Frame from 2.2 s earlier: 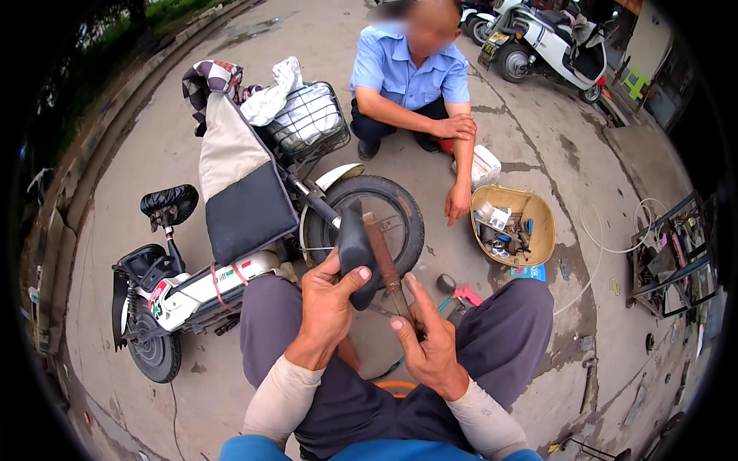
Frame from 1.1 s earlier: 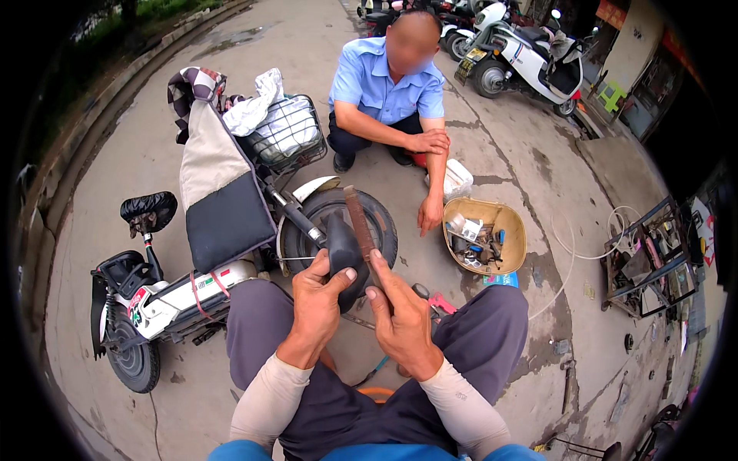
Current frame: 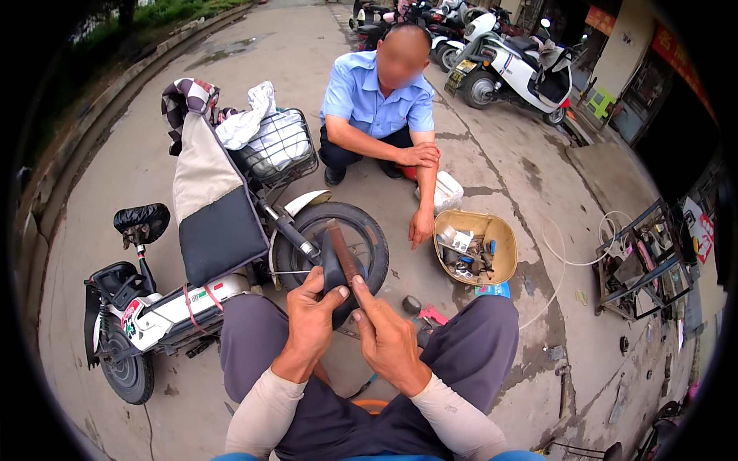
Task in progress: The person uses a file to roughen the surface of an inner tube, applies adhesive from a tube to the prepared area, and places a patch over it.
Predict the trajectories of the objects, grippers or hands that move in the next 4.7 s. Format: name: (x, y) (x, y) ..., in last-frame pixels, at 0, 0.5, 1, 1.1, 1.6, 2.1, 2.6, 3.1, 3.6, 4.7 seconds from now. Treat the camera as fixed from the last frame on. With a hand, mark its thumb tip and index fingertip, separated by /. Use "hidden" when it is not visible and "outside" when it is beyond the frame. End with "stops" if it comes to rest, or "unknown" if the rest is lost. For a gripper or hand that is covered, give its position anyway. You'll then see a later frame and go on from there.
rusty metal file: (346, 263) (352, 276) (338, 249) (346, 237) (345, 276) (345, 274) (340, 240) (338, 267) (348, 279) (348, 291)
right hand: (359, 310)/(356, 272) (369, 325)/(366, 289) (362, 310)/(354, 270) (365, 290)/(362, 249) (360, 330)/(355, 292) (360, 326)/(360, 288) (355, 299)/(356, 260) (354, 331)/(353, 292) (362, 332)/(363, 293) (356, 336)/(360, 300)

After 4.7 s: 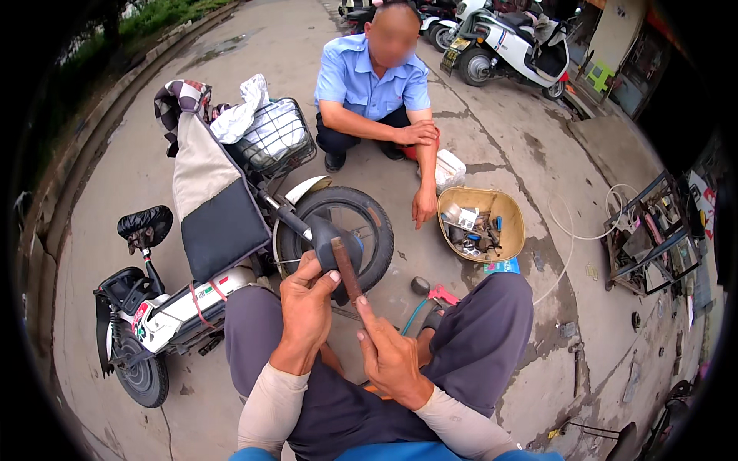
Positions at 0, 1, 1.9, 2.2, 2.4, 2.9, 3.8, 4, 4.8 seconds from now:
black rubber inner tube: (329, 247) (328, 251) (323, 262) (327, 266) (324, 263) (310, 267) (310, 270) (304, 265) (284, 247)
rusty metal file: (349, 277) (353, 256) (407, 224) (474, 251) hidden hidden (451, 257) stops
tan tool basket: (481, 224) (481, 224) (481, 224) (481, 224) (481, 224) (477, 226) (476, 247) stops
silver foil patch sheet: (466, 217) (466, 217) (466, 217) (466, 217) (466, 217) (466, 217) (466, 217) (466, 217) (482, 247)
left hand: (341, 278)/(346, 254) (340, 274)/(339, 249) (321, 288)/(321, 262) (321, 298)/(322, 274) (319, 299)/(320, 277) (311, 318)/(309, 299) (314, 312)/(308, 292) (309, 314)/(303, 297) (292, 311)/(280, 302)
right hand: (360, 322)/(361, 285) (368, 312)/(370, 274) (417, 264)/(424, 234) (468, 259)/(467, 256) (468, 253)/(470, 255) (457, 274)/(460, 270) (489, 265)/(488, 266) stops

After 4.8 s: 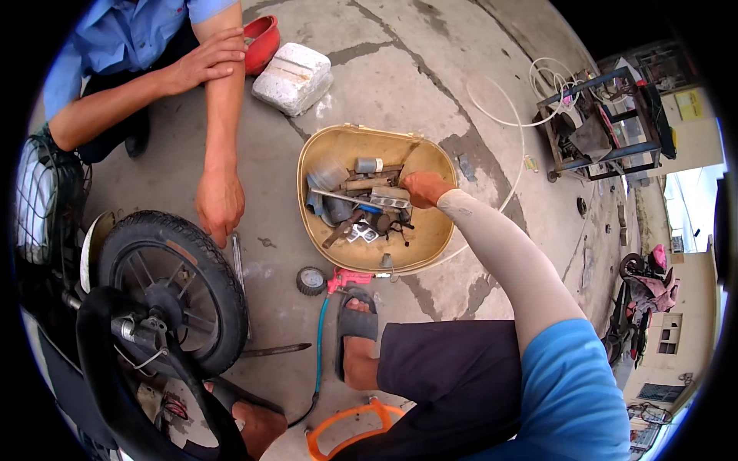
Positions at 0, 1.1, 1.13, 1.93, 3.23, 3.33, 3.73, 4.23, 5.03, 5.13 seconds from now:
black rubber inner tube: (121, 398) (123, 394) (122, 392) (135, 409) (155, 409) (148, 412) (152, 411) (153, 393) (151, 409) (154, 395)
small white and blue glue tube: hidden hidden hidden hidden (210, 422) (186, 418) (179, 427) (210, 425) (199, 429) (198, 425)
green glue tube cap: hidden hidden hidden hidden (168, 410) (149, 407) (142, 416) (177, 427) stops
silver foil patch sheet: (390, 197) (402, 223) stops
left hand: outside outside outside outside (160, 430)/(145, 394) (158, 432)/(146, 398) (176, 439)/(150, 397) (177, 427)/(158, 394) (161, 431)/(158, 408) (168, 423)/(164, 397)
right hand: (409, 197)/(402, 192) (343, 174)/(349, 171) (339, 172)/(343, 169) (338, 184)/(337, 178) (230, 446)/(192, 407) (214, 444)/(180, 408) (199, 445)/(167, 417) (216, 446)/(214, 431) (221, 440)/(200, 420) (221, 445)/(200, 424)

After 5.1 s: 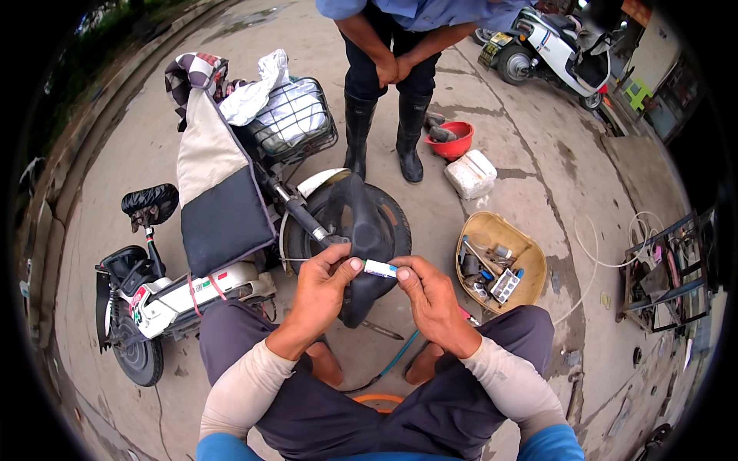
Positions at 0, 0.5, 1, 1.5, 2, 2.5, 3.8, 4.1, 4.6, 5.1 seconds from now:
small white and blue glue tube: (382, 270) (389, 271) (392, 270) (408, 238) (400, 246) (393, 246) (407, 266) (399, 281) stops
green glue tube cap: (358, 263) (361, 260) (363, 262) (371, 267) (372, 270) (376, 273) (369, 267) (368, 266) (372, 279) (372, 276)
left hand: (358, 261)/(362, 253) (359, 254)/(364, 246) (358, 257)/(359, 262) (370, 266)/(373, 249) (369, 270)/(374, 251) (374, 273)/(377, 254) (366, 263)/(374, 246) (362, 259)/(368, 246) (371, 275)/(370, 255) (370, 273)/(367, 251)
right hand: (393, 280)/(393, 264) (388, 281)/(399, 267) (396, 276)/(394, 266) (411, 245)/(414, 232) (403, 253)/(405, 237) (395, 255)/(396, 237) (414, 279)/(402, 266) (386, 292)/(394, 275) (386, 296)/(394, 285) (391, 287)/(402, 286)

